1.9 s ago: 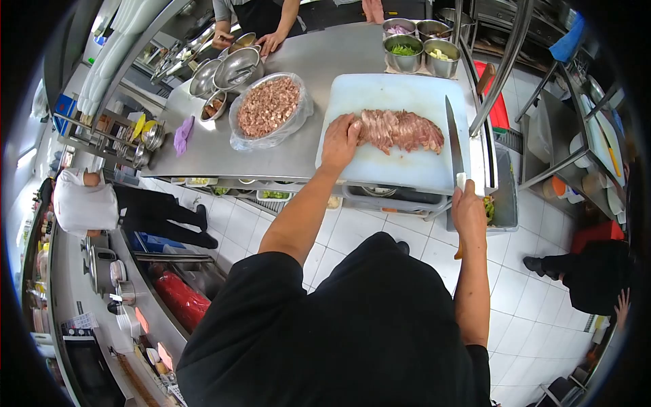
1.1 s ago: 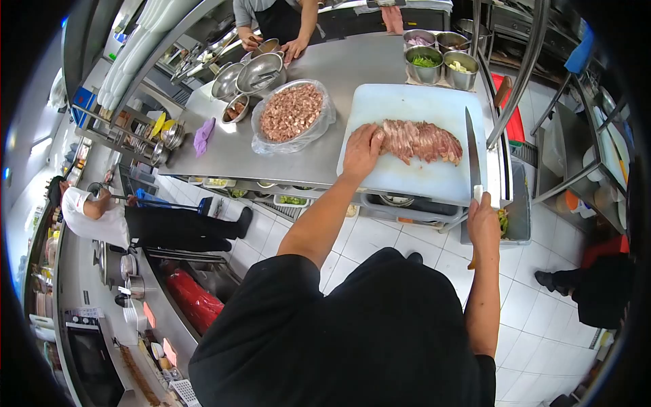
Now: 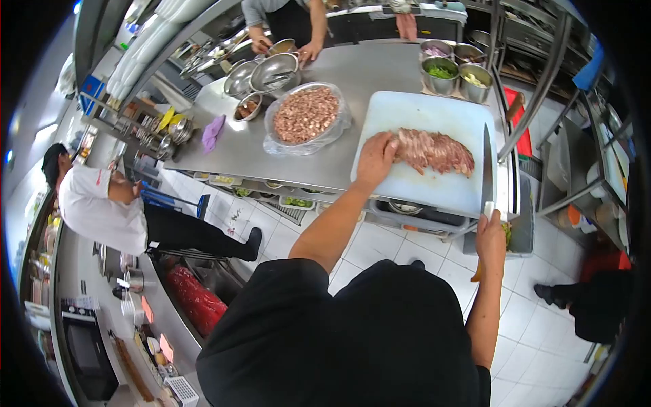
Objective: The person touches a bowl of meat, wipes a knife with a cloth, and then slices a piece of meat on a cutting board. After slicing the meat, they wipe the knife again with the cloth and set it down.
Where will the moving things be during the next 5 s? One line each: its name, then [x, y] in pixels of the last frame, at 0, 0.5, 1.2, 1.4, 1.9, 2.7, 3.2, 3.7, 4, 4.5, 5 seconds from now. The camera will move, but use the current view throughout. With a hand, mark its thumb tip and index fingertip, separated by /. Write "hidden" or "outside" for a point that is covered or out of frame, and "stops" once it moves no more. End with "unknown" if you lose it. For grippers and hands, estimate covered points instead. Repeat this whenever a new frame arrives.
long knife with yellow handle: [488, 197] [487, 200] [485, 173] [487, 175] [487, 176] [492, 163] [488, 163] [475, 139] [483, 169] [473, 155] [469, 148]
left hand: [393, 145]/[388, 134] [398, 148]/[391, 131] [399, 113]/[399, 109] [414, 109]/[414, 106] [413, 116]/[412, 115] [464, 168]/[468, 143] [454, 146]/[455, 136] [459, 160]/[462, 153] stops
right hand: [483, 216]/[491, 215] [485, 217]/[492, 219] [484, 192]/[493, 191] [484, 191]/[492, 193] [483, 191]/[491, 194] [493, 175]/[499, 181] [495, 177]/[499, 177] [483, 151]/[489, 153] [486, 178]/[494, 177] [479, 168]/[488, 168] [476, 160]/[485, 160]

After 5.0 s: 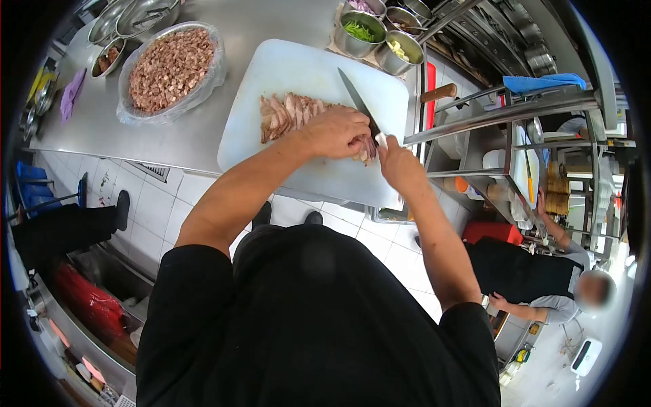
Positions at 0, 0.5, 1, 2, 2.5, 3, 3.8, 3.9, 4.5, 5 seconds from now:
long knife with yellow handle: [376, 132] [385, 140] [380, 154] [373, 135] [388, 136] [382, 139] [388, 132] [381, 137] [377, 137] [378, 152]
left hand: [356, 144]/[363, 135] [358, 142]/[361, 136] [356, 145]/[360, 137] [353, 146]/[355, 139] [357, 140]/[364, 130] [359, 138]/[363, 132] [360, 141]/[362, 131] [360, 141]/[362, 131] [347, 138]/[352, 133] [347, 137]/[349, 133]
right hand: [383, 150]/[392, 149] [388, 155]/[397, 156] [382, 165]/[393, 165] [378, 151]/[388, 150] [392, 153]/[400, 153] [387, 155]/[397, 154] [392, 148]/[401, 147] [385, 154]/[394, 153] [383, 153]/[391, 149] [378, 162]/[389, 160]

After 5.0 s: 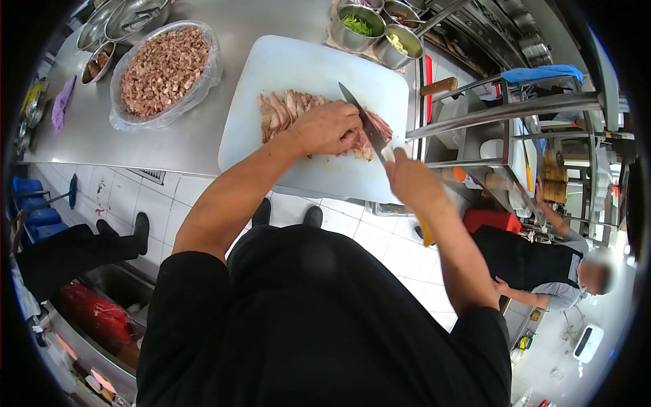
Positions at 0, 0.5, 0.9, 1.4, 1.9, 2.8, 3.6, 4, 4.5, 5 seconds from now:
long knife with yellow handle: [382, 149] [369, 144] [366, 142] [365, 129] [370, 136] [356, 143] [351, 140] [347, 138] [353, 142] [340, 135]
slab of raw meat: [311, 120] [309, 120] [309, 121] [307, 121] [313, 124] [301, 119] [301, 118] [300, 118] [300, 119] [293, 118]
left hand: [350, 134]/[352, 130] [347, 137]/[350, 130] [347, 138]/[349, 129] [348, 138]/[347, 127] [334, 134]/[341, 127] [331, 134]/[338, 127] [329, 134]/[332, 125] [331, 133]/[332, 124] [315, 129]/[328, 122] [314, 128]/[327, 121]
right hand: [382, 159]/[393, 156] [374, 161]/[385, 158] [372, 160]/[382, 155] [369, 145]/[379, 145] [375, 150]/[382, 148] [359, 157]/[372, 154] [354, 153]/[365, 151] [348, 158]/[359, 156] [352, 153]/[366, 145] [343, 152]/[356, 148]

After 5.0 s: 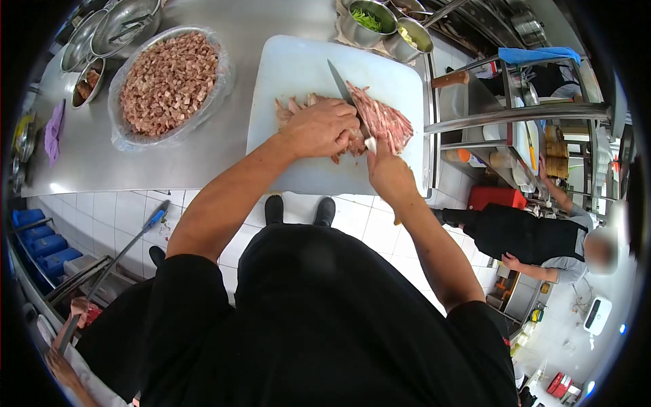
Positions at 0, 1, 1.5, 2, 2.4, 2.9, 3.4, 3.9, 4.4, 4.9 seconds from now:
long knife with yellow handle: [366, 137] [371, 129] [372, 148] [357, 140] [353, 139] [377, 139] [379, 139] [360, 140] [362, 148] [362, 148]
left hand: [343, 133]/[354, 125] [342, 134]/[348, 127] [341, 134]/[344, 125] [340, 135]/[342, 127] [337, 130]/[341, 125] [333, 105]/[333, 89] [340, 146]/[336, 105] [294, 188]/[268, 166] [294, 300]/[292, 298] [292, 293]/[284, 289]
right hand: [371, 155]/[382, 149] [374, 148]/[384, 143] [374, 161]/[383, 157] [362, 157]/[372, 153] [357, 155]/[368, 152] [378, 154]/[386, 150] [384, 156]/[391, 150] [363, 164]/[374, 142] [533, 121]/[525, 104] [522, 92]/[514, 93]

